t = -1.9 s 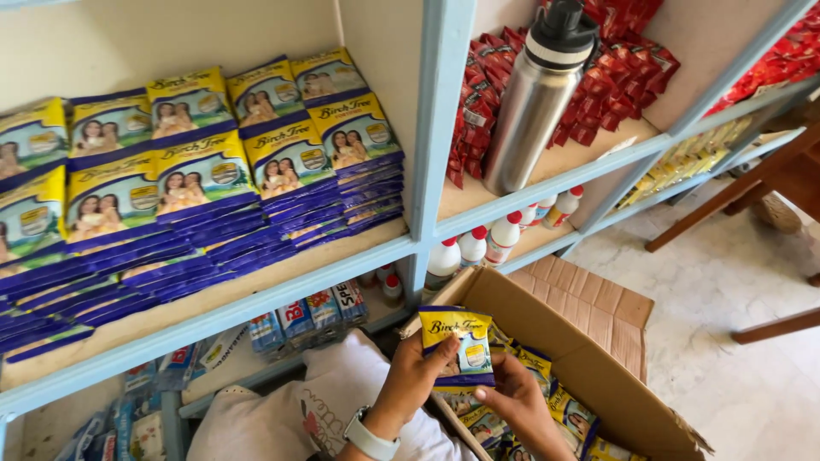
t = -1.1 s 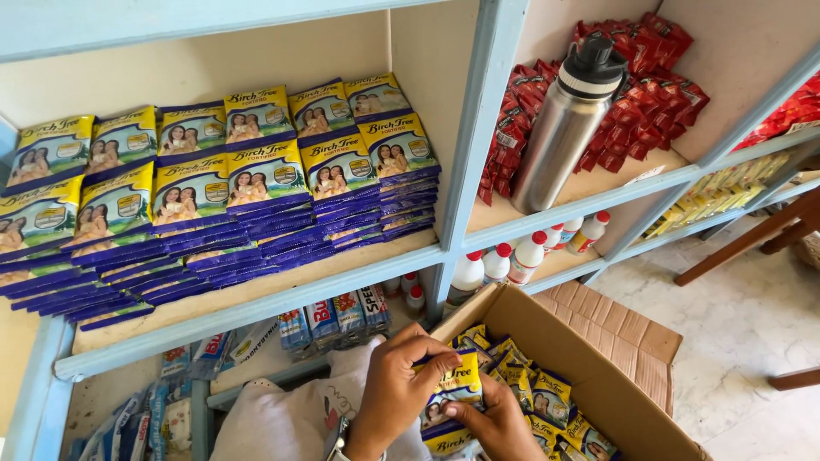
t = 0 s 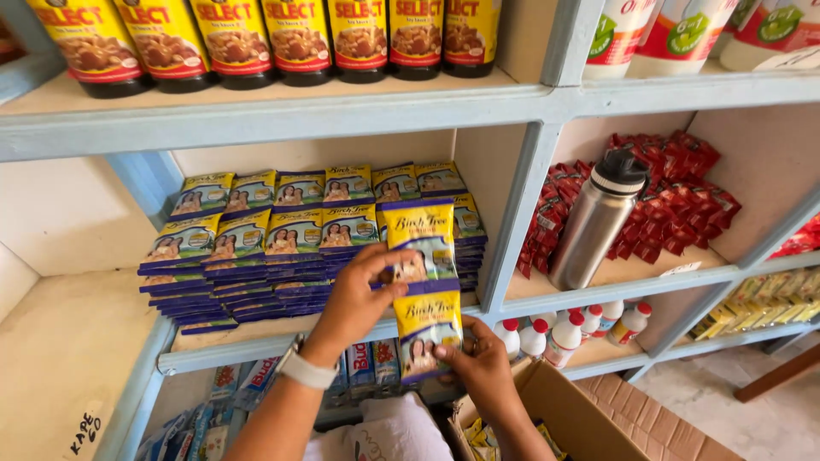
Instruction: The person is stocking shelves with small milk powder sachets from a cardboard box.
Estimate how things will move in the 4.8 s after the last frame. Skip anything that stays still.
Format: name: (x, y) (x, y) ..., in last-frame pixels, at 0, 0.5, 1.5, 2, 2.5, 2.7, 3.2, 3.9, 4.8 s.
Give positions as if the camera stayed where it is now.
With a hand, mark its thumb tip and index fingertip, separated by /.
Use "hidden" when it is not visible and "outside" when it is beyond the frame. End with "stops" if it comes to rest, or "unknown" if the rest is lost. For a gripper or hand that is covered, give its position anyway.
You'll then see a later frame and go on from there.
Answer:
yellow and blue Birch Tree twin sachet: (425, 289) (399, 203) stops
yellow and blue Birch Tree twin sachet: hidden hidden hidden hidden hidden hidden hidden outside (482, 443)
left hand: (408, 288)/(416, 257) (385, 196)/(385, 168) (409, 187)/(403, 165) (411, 183)/(404, 160) (511, 328)/(513, 320) (575, 445)/(576, 441) outside outside (470, 383)/(477, 382)
right hand: (438, 348)/(445, 323) (426, 238)/(430, 226) (375, 245)/(400, 207) (400, 284)/(415, 240) outside/(566, 454) outside outside outside outside

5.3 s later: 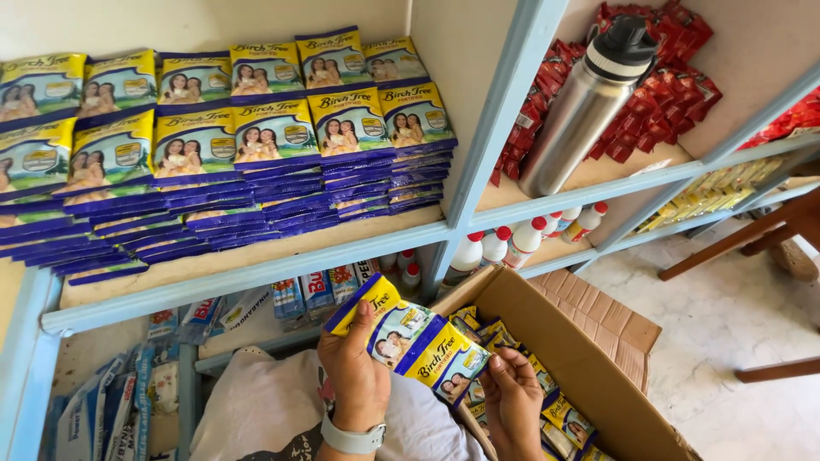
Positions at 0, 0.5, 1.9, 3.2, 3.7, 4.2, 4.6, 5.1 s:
yellow and blue Birch Tree twin sachet: (415, 346) (434, 354) (391, 134) (401, 89) stops
left hand: (364, 307)/(363, 298) (441, 359)/(436, 347) (385, 145)/(379, 93) (402, 84)/(386, 55) (427, 71)/(437, 60) (524, 372)/(530, 372) (487, 393)/(490, 390) (491, 396)/(492, 390)
right hand: (499, 361)/(503, 352) (443, 369)/(451, 333) (421, 244)/(407, 235) (435, 186)/(426, 186) unknown

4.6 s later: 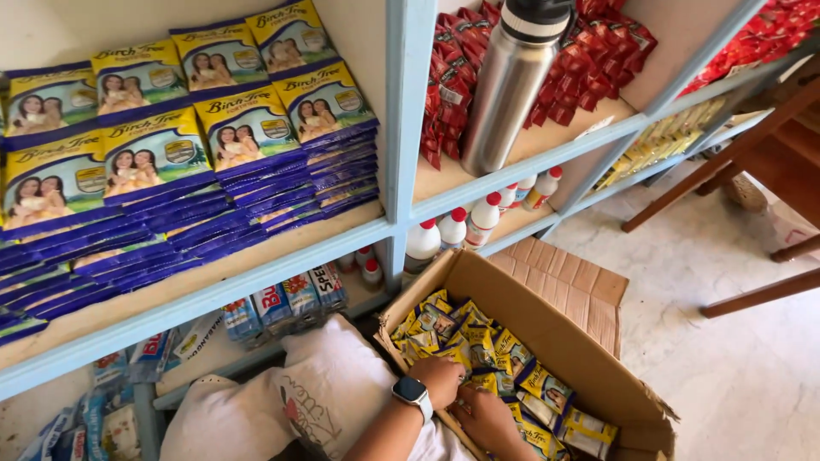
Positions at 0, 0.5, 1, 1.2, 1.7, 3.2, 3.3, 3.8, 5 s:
yellow and blue Birch Tree twin sachet: hidden (486, 365) (494, 341) (491, 323) (440, 340) (283, 347) (270, 340) outside (35, 144)
left hand: (457, 381)/(461, 377) (462, 384)/(463, 377) (464, 378)/(464, 370) (466, 346)/(458, 320) (431, 362)/(423, 316) (244, 405)/(217, 352) (228, 401)/(197, 349) outside (35, 107)/(31, 85)
right hand: (455, 406)/(455, 398) (485, 381)/(485, 368) (496, 352)/(501, 337) (496, 336)/(501, 321) (447, 363)/(454, 324) (337, 389)/(351, 342) (328, 383)/(343, 337) (54, 203)/(54, 161) (45, 127)/(62, 86)

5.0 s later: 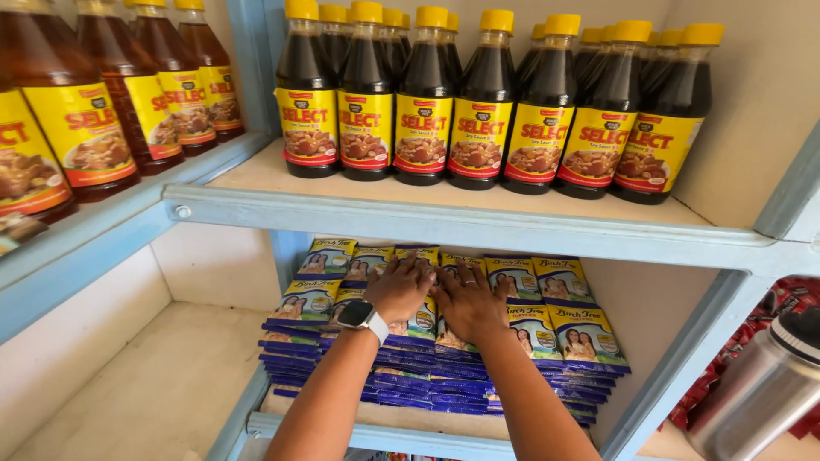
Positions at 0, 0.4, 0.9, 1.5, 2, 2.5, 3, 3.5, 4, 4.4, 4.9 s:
left hand: (432, 274)/(425, 259) (428, 279)/(424, 259) (430, 274)/(428, 261) (488, 357)/(499, 348) outside outside outside outside outside outside outside
right hand: (434, 286)/(442, 265) (440, 287)/(443, 268) (511, 378)/(498, 363) outside outside outside outside outside outside outside outside

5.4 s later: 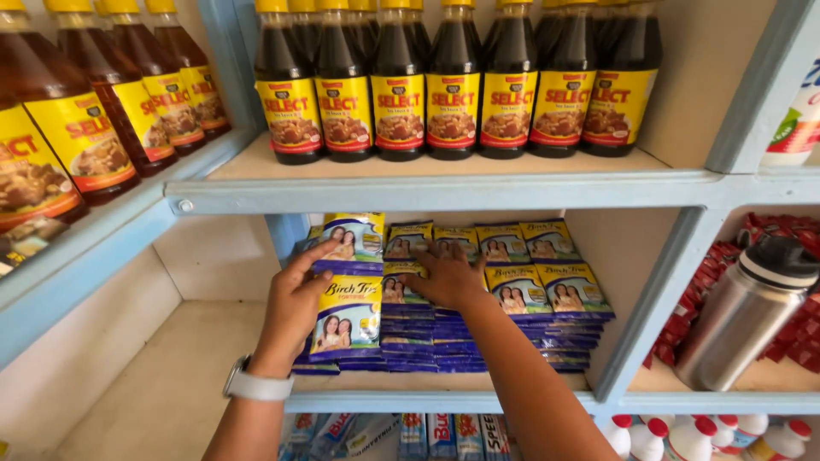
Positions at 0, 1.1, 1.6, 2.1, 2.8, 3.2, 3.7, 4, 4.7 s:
yellow and blue Birch Tree twin sachet: (350, 269) (354, 257) stops
left hand: (332, 274)/(336, 243) (380, 253)/(373, 233) (376, 251)/(372, 232) (393, 231)/(381, 216) outside outside outside outside outside
right hand: (402, 276)/(414, 245) (401, 277)/(413, 247) outside/(589, 439) outside outside outside outside outside outside

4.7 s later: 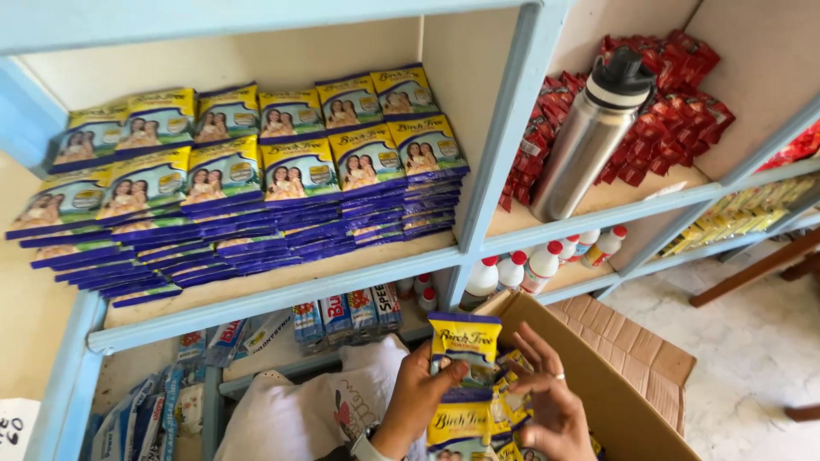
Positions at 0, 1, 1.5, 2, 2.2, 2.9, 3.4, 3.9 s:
yellow and blue Birch Tree twin sachet: (461, 394) (460, 357) (341, 389) (282, 367) (130, 301) (85, 142) (83, 160) (81, 162)
left hand: (467, 366)/(467, 351) (438, 384)/(413, 346) (341, 387)/(338, 362) (270, 372)/(269, 340) (112, 303)/(93, 274) (53, 115)/(54, 106) (131, 119)/(125, 110) (169, 140)/(153, 115)
right hand: (516, 436)/(504, 393) (494, 345)/(492, 331) unknown

